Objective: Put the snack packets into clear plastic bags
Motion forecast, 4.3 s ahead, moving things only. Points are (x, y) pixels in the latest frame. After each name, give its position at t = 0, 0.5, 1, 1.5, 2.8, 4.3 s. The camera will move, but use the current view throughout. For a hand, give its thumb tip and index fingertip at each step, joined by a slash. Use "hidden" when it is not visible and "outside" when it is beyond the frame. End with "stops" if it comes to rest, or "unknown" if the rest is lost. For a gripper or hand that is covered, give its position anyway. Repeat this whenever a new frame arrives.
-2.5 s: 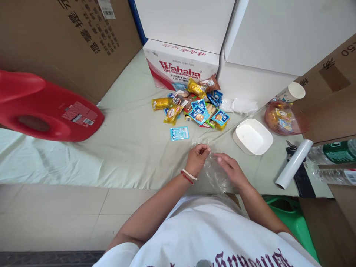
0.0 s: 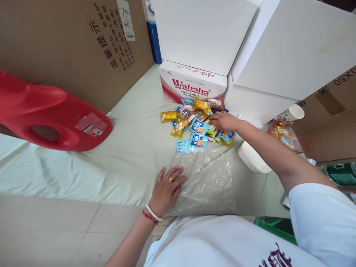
clear plastic sheet: (207, 180) (208, 192) (208, 194) (206, 185) (199, 171) (195, 169)
green-edged wafer packets: (212, 131) (209, 167) (200, 178) (201, 176) (201, 176) (194, 169)
left hand: (179, 185)/(186, 180) (188, 197)/(187, 176) (178, 194)/(183, 181) (175, 193)/(182, 179) (178, 168)/(177, 164) (196, 179)/(202, 176)
right hand: (216, 127)/(208, 124) (216, 165)/(204, 159) (203, 188)/(197, 173) (227, 199)/(218, 199) (198, 150)/(197, 152) (202, 168)/(199, 170)

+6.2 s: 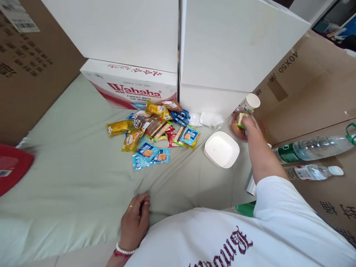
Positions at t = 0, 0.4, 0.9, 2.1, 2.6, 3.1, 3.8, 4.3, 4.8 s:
clear plastic sheet: hidden hidden (196, 121) (161, 191) (168, 186) (163, 189) (155, 182) (164, 188) (173, 190)
left hand: (148, 201)/(150, 196) (146, 203)/(150, 198) (142, 209)/(148, 205) (155, 186)/(163, 187) (165, 194)/(168, 196) (159, 199)/(164, 197) (134, 191)/(136, 193) (163, 199)/(163, 192) (122, 197)/(127, 197)

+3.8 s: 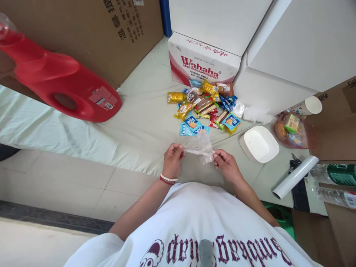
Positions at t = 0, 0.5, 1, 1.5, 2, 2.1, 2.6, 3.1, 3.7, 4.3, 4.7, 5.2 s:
clear plastic sheet: (199, 147) (206, 154) (212, 158) (208, 158) (195, 156) (198, 158) (211, 147) (222, 144) (216, 157) (208, 150) (202, 160) (215, 173)
left hand: (184, 147)/(182, 150) (205, 161)/(204, 157) (179, 146)/(179, 149) (187, 147)/(187, 150) (196, 159)/(190, 154) (196, 163)/(191, 160) (175, 139)/(176, 145) (212, 147)/(213, 140) (190, 152)/(187, 153) (193, 145)/(192, 151) (179, 138)/(179, 145) (189, 161)/(195, 160)
right hand: (213, 155)/(211, 157) (213, 159)/(210, 160) (242, 156)/(239, 157) (196, 161)/(197, 161) (206, 159)/(207, 160) (211, 160)/(212, 161) (236, 132)/(239, 133) (230, 148)/(234, 151) (249, 152)/(249, 152) (228, 151)/(220, 154) (223, 156)/(224, 154) (233, 178)/(234, 179)

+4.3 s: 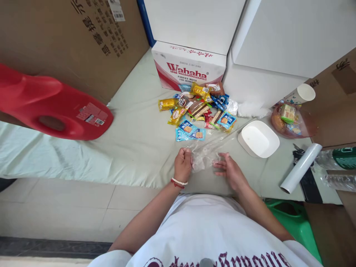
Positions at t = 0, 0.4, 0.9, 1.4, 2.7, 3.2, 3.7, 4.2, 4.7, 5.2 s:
clear plastic sheet: (207, 152) (202, 163) (217, 175) (222, 168) (213, 163) (212, 164) (206, 167) (213, 174) (208, 174) (207, 170)
green-edged wafer packets: (216, 118) (216, 118) (216, 118) (216, 118) hidden hidden hidden (210, 158) (210, 159) (207, 166)
blue biscuit packet: (226, 120) (226, 120) (226, 120) (226, 120) (217, 120) (217, 124) stops
left hand: (190, 148)/(190, 155) (175, 144)/(176, 151) (189, 166)/(195, 165) (204, 153)/(202, 143) (196, 160)/(190, 145) (196, 160)/(190, 145) (197, 161)/(191, 146) (194, 161)/(188, 147) (190, 169)/(192, 156) (185, 173)/(192, 162)
right hand: (227, 150)/(220, 154) (223, 156)/(225, 153) (237, 177)/(238, 178) (239, 180)/(240, 180) (224, 124)/(225, 119) unknown

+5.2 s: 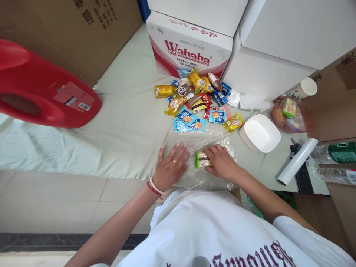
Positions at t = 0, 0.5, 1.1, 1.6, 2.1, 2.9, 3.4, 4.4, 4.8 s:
clear plastic sheet: (207, 163) (210, 156) (213, 152) (209, 156) (217, 152) (218, 154) (219, 155) (251, 148) (269, 138)
green-edged wafer packets: (208, 159) (214, 158) (214, 158) (210, 155) (210, 151) (209, 152) (212, 153) (250, 148) (268, 139)
left hand: (184, 166)/(192, 155) (182, 167)/(185, 170) (188, 144)/(183, 132) (180, 148)/(182, 149) (207, 156)/(210, 153) (209, 159)/(210, 155) (209, 156)/(210, 146) (214, 172)/(225, 168) (174, 164)/(179, 158)
right hand: (208, 167)/(205, 153) (234, 178)/(230, 179) (209, 137)/(208, 129) (212, 166)/(198, 160) (230, 158)/(226, 152) (245, 157)/(242, 156) (231, 153)/(231, 153) (248, 153)/(248, 149) unknown

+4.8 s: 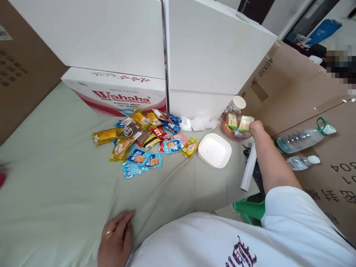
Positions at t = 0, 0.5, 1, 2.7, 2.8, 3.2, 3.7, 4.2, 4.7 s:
clear plastic sheet: (206, 168) (221, 151) (235, 135) stops
green-edged wafer packets: (206, 169) (221, 151) (235, 135) stops
clear plastic sheet: (214, 123) (213, 123) (210, 131) (165, 186) (169, 191) (161, 184) (167, 199) (166, 210) (166, 207)
left hand: (129, 224)/(135, 213) (131, 226)/(137, 215) (126, 225)/(132, 219) (149, 195)/(158, 204) (162, 184)/(167, 189) (152, 185)/(153, 189) (171, 178)/(171, 179) (166, 187)/(167, 186) (166, 185)/(166, 184)

